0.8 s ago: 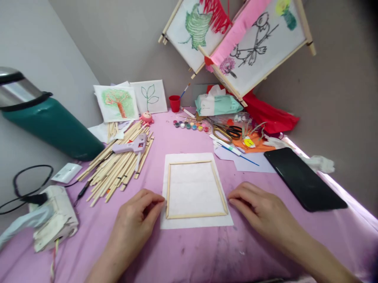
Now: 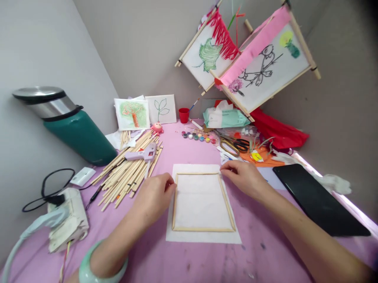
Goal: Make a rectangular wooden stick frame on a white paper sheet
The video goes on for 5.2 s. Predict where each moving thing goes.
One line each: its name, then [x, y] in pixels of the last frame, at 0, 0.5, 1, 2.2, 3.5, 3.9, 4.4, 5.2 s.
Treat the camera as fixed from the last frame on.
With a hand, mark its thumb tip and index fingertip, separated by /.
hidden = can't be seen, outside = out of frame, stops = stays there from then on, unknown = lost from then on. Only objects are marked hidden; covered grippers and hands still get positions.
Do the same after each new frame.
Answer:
left hand: [172, 183]/[174, 188] [173, 185]/[174, 190] [174, 185]/[175, 190] [170, 182]/[174, 177] [173, 181]/[177, 178] [171, 181]/[176, 178] [174, 192]/[173, 193] [170, 199]/[171, 198]
right hand: [225, 169]/[222, 173] [223, 170]/[219, 172] [221, 170]/[218, 173] [196, 171]/[194, 174] [194, 172]/[192, 175] [195, 171]/[192, 173] [182, 206]/[183, 211] [178, 206]/[183, 209]

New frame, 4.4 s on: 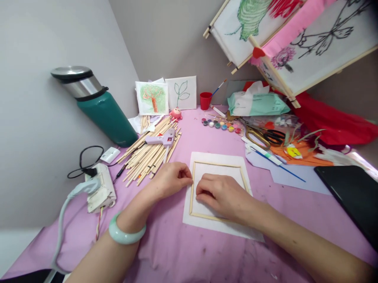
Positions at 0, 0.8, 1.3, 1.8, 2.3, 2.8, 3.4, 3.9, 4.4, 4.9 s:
wooden stick: [213, 219] [213, 219] [213, 219] [213, 219] [213, 219] [222, 220] [218, 221] [218, 220] [223, 221] [223, 221]
wooden stick: [246, 189] [246, 189] [246, 189] [246, 189] [254, 196] [253, 204] stops
left hand: [192, 179]/[191, 180] [188, 186]/[188, 184] [190, 182]/[190, 181] [194, 176]/[188, 183] [194, 177]/[189, 184] [192, 181]/[188, 185] [192, 185]/[186, 189] [192, 187]/[186, 189] [193, 180]/[186, 185] [195, 173]/[190, 177]
right hand: [200, 194]/[200, 199] [196, 193]/[200, 196] [199, 188]/[199, 191] [229, 163]/[228, 169] [247, 179]/[261, 195] [216, 219]/[219, 215] [214, 217]/[218, 221] [212, 216]/[216, 219] [225, 180]/[224, 184] [214, 161]/[212, 163]

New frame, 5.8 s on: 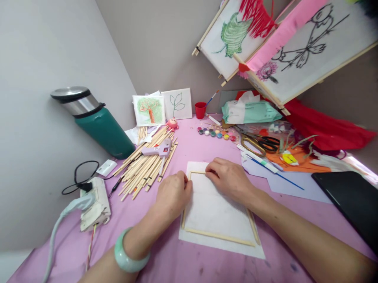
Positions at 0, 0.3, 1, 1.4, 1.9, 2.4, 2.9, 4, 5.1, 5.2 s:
wooden stick: [187, 200] [186, 201] [179, 197] [180, 193] [184, 197] [195, 203] [191, 198] [188, 198] stops
left hand: [188, 181]/[187, 184] [188, 180]/[186, 183] [182, 179]/[180, 183] [181, 182]/[181, 187] [185, 181]/[185, 189] [200, 187]/[196, 196] [194, 184]/[191, 192] [190, 188]/[189, 194] [187, 189]/[189, 186] [187, 189]/[189, 187]
right hand: [209, 171]/[207, 174] [209, 171]/[208, 174] [208, 171]/[207, 174] [209, 171]/[208, 174] [209, 171]/[207, 173] [197, 178]/[200, 184] [197, 174]/[199, 180] [193, 195]/[195, 201] [191, 200]/[191, 204] [191, 200]/[191, 204]

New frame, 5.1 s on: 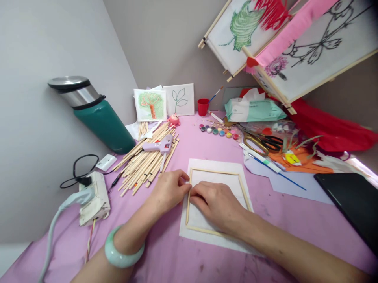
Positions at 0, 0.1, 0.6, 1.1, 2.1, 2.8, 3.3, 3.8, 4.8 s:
wooden stick: [189, 197] [189, 196] [189, 197] [189, 197] [193, 181] stops
wooden stick: [247, 200] [247, 200] [247, 200] [247, 200] [247, 200] [252, 208] stops
left hand: [189, 186]/[190, 184] [188, 186]/[190, 184] [189, 186]/[192, 180] [189, 187]/[193, 179] [189, 178]/[192, 179] [207, 205]/[208, 209] [191, 193]/[195, 197] [207, 225]/[205, 219] [211, 229]/[205, 227]
right hand: [192, 197]/[192, 201] [192, 197]/[192, 201] [213, 169]/[210, 171] [212, 168]/[210, 172] [257, 175]/[254, 182] [259, 204]/[265, 213] [255, 197]/[264, 210] [254, 209]/[271, 224] [250, 212]/[266, 231]

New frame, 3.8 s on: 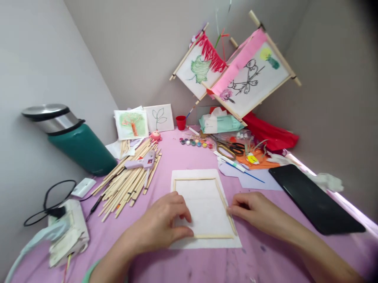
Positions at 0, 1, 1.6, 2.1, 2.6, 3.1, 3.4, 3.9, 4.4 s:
left hand: [191, 230]/[189, 226] [195, 235]/[190, 234] [196, 235]/[190, 235] [196, 238]/[190, 236] [195, 233]/[190, 237] stops
right hand: [229, 208]/[243, 218] [227, 210]/[240, 224] [226, 210]/[240, 224] [226, 211]/[237, 224] stops

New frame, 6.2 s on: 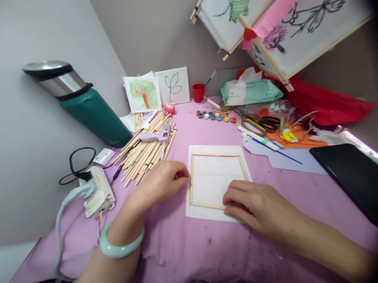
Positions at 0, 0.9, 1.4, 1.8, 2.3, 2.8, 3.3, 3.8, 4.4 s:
wooden stick: [244, 171] [244, 171] [244, 171] [244, 171] [244, 171] [249, 183] stops
left hand: [186, 179]/[188, 182] [185, 194]/[185, 194] [185, 195]/[184, 194] [185, 195]/[183, 194] [185, 194]/[183, 193] [190, 188]/[188, 188] [189, 188]/[190, 185] [187, 190]/[190, 179] [188, 191]/[190, 180]
right hand: [227, 206]/[229, 211] [215, 201]/[220, 204] [216, 204]/[221, 206] [216, 205]/[221, 205] [236, 169]/[236, 175] [251, 166]/[252, 171] stops

